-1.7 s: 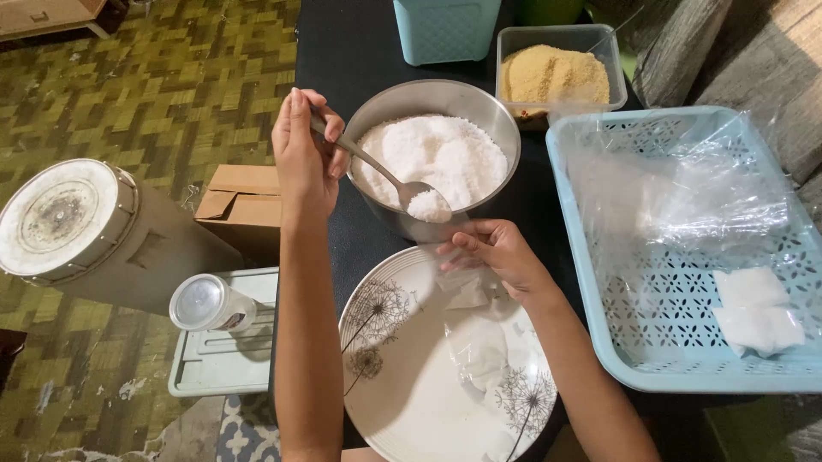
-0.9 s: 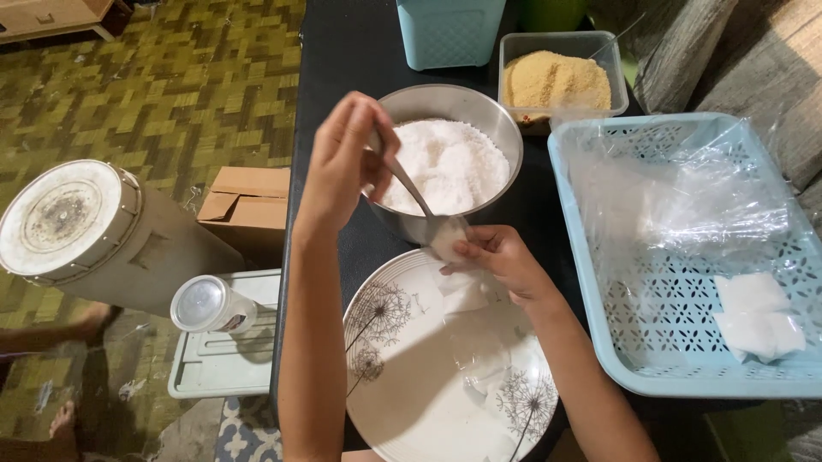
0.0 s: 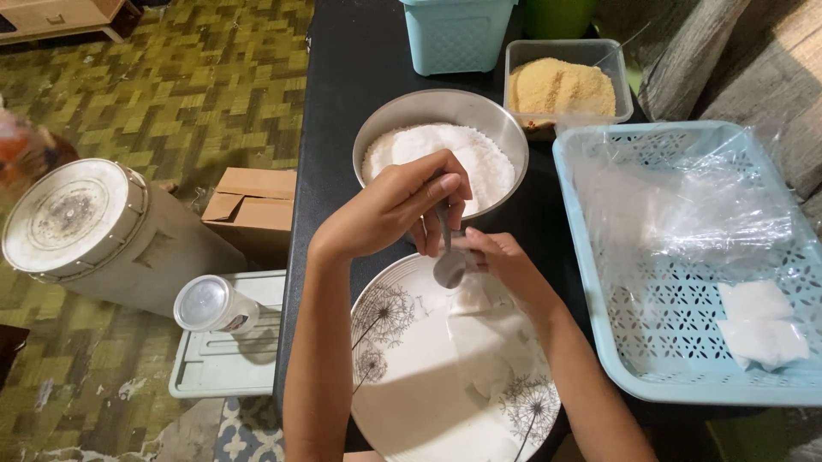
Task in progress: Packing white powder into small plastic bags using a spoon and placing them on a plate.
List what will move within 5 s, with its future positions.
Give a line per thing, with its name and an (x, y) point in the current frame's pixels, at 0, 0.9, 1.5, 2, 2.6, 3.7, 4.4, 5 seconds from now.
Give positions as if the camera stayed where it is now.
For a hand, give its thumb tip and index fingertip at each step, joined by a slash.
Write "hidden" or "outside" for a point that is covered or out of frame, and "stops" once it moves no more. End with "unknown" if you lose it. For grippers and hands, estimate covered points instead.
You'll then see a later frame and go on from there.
metal spoon: (446, 234) (409, 254) (422, 260) (416, 219) (330, 154) (367, 158) (351, 145) (395, 169)
small clear plastic bag: (473, 280) (444, 296) (469, 289) (468, 285) (464, 271) (468, 270) stops
left hand: (457, 177)/(464, 206) (338, 180)/(379, 164) (376, 181)/(414, 199) (390, 127)/(416, 152) (203, 95)/(246, 100) (313, 98)/(338, 115) (256, 103)/(281, 111) (310, 93)/(337, 110)
right hand: (468, 226)/(444, 244) (458, 255)/(437, 253) (461, 284)/(451, 241) (459, 255)/(467, 263) (472, 244)/(457, 260) (482, 237)/(470, 224) (486, 235)/(470, 232) (488, 235)/(467, 230)

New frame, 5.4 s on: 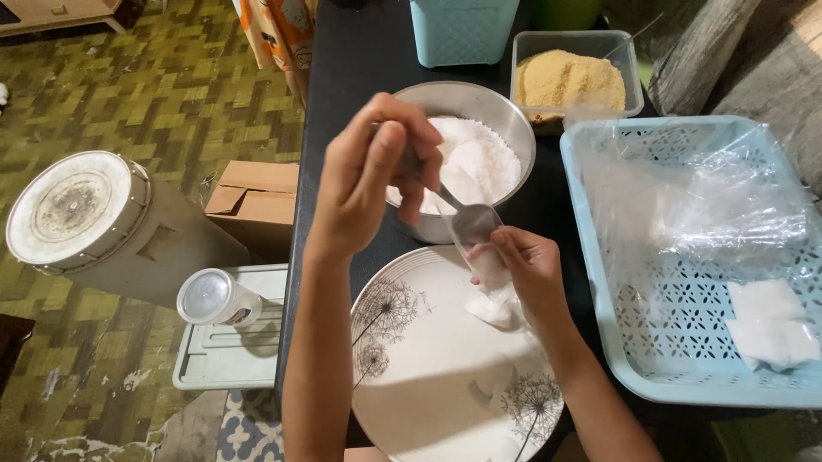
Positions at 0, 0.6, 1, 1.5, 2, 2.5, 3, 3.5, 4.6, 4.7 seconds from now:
metal spoon: (444, 194) (361, 131) (397, 129) (375, 139) (358, 128) (356, 138) (374, 150) (427, 177) (358, 145) (346, 132)
small clear plastic bag: (487, 269) (481, 261) (478, 252) (477, 247) (477, 257) (477, 260) (477, 259) (485, 268) (481, 261) (477, 251)
left hand: (395, 124)/(428, 141) (247, 96)/(282, 100) (360, 94)/(380, 117) (294, 93)/(322, 109) (244, 89)/(280, 101) (228, 88)/(271, 97) (254, 82)/(297, 95) (353, 87)/(386, 113) (209, 94)/(257, 97) (194, 106)/(232, 96)
right hand: (494, 233)/(473, 257) (497, 231)/(471, 229) (495, 232)/(472, 228) (495, 234)/(479, 223) (497, 231)/(475, 232) (499, 233)/(477, 252) (497, 234)/(474, 230) (499, 236)/(480, 245) (499, 236)/(475, 227) (500, 235)/(476, 229)

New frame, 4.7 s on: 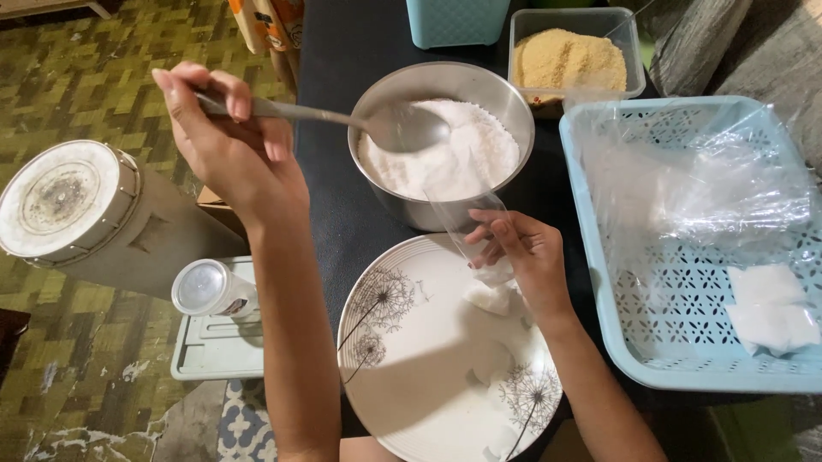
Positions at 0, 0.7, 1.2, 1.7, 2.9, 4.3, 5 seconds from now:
metal spoon: (334, 117) (404, 148) (385, 133) (344, 122) (431, 171) (287, 129) (336, 126)
small clear plastic bag: (474, 241) (477, 241) (477, 242) (474, 245) (482, 258) (485, 268) (495, 264)
left hand: (166, 89)/(208, 78) (343, 70)/(371, 103) (294, 84)/(323, 93) (203, 71)/(244, 78) (365, 85)/(398, 115) (110, 94)/(173, 85) (184, 77)/(237, 78)
right hand: (498, 224)/(472, 217) (494, 221)/(474, 213) (496, 222)/(472, 215) (492, 225)/(470, 215) (490, 227)/(477, 246) (500, 219)/(504, 204) (537, 236)/(502, 228)

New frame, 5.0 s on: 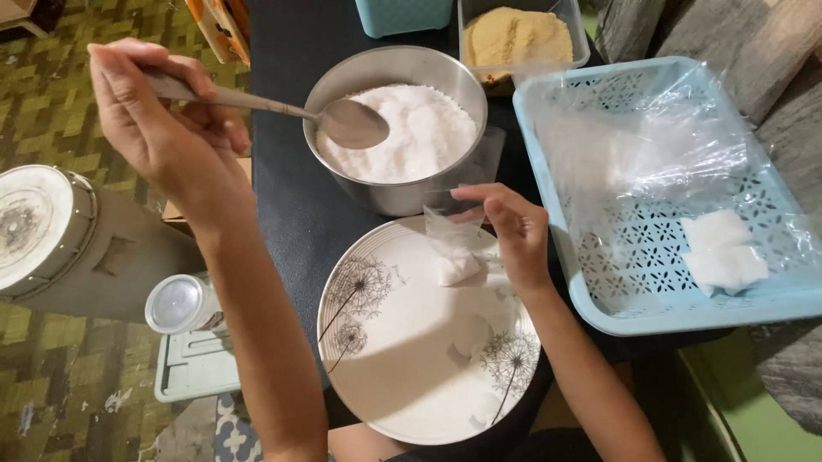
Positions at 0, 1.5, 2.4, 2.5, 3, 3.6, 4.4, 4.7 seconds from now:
metal spoon: (276, 107) (357, 138) (347, 122) (338, 117) (330, 114) (340, 124) (376, 147) (395, 178)
small clear plastic bag: (456, 234) (453, 238) (456, 245) (455, 245) (453, 249) stops
left hand: (104, 64)/(165, 65) (283, 62)/(312, 90) (252, 69)/(282, 81) (239, 69)/(269, 79) (224, 67)/(255, 77) (229, 57)/(265, 74) (288, 54)/(328, 86) (346, 125)/(388, 144)
right hand: (491, 201)/(460, 199) (443, 188)/(452, 139) (451, 196)/(440, 198) (450, 195)/(439, 197) (444, 200)/(430, 197) (444, 203)/(428, 202) (446, 208)/(440, 207) (445, 211)/(428, 194)

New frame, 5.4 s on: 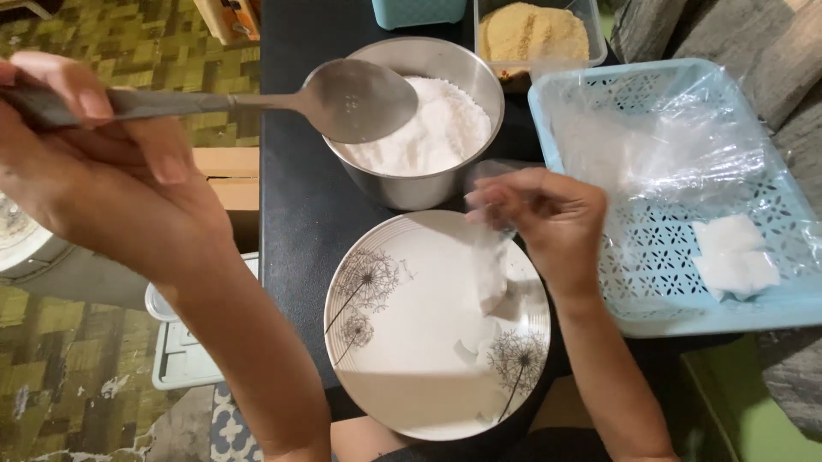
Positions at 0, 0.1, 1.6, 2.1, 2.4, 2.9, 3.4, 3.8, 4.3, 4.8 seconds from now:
metal spoon: (231, 101) (228, 102) hidden hidden (300, 163) (414, 265) (406, 261) (407, 274) (416, 285) (404, 272)
small clear plastic bag: (491, 244) (491, 234) outside outside outside stops
small clear plastic bag: hidden hidden hidden hidden hidden hidden hidden hidden (612, 231) (649, 212)
right hand: (492, 199)/(483, 190) (504, 199)/(496, 195) outside outside unknown

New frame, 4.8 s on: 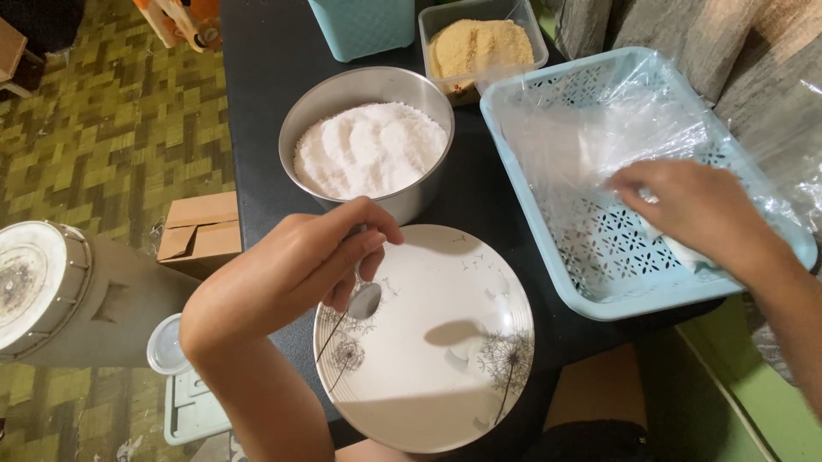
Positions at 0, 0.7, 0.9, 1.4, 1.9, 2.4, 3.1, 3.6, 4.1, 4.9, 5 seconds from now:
metal spoon: (360, 282) (332, 284) (339, 257) (343, 215) (287, 129) (317, 130) (322, 147) (312, 150) (315, 159) (325, 164) (330, 166)
small clear plastic bag: (601, 193) (382, 284) (389, 262) (433, 261) (444, 274) (439, 270) (450, 278) (466, 290) (473, 293) stops
left hand: (369, 236)/(392, 251) (379, 229)/(350, 249) (375, 205)/(353, 226) (349, 179)/(350, 160) (179, 95)/(207, 102) (251, 90)/(293, 94) (232, 104)/(261, 105) (208, 104)/(238, 104) (213, 101)/(245, 104) (235, 93)/(270, 104) (243, 92)/(277, 105)
right hand: (614, 194)/(606, 191) (373, 226)/(382, 195) (381, 217)/(373, 192) (401, 213)/(402, 212) (402, 226)/(412, 232) (400, 229)/(416, 243) (401, 224)/(405, 243) (402, 224)/(400, 242) (408, 224)/(405, 243) stops

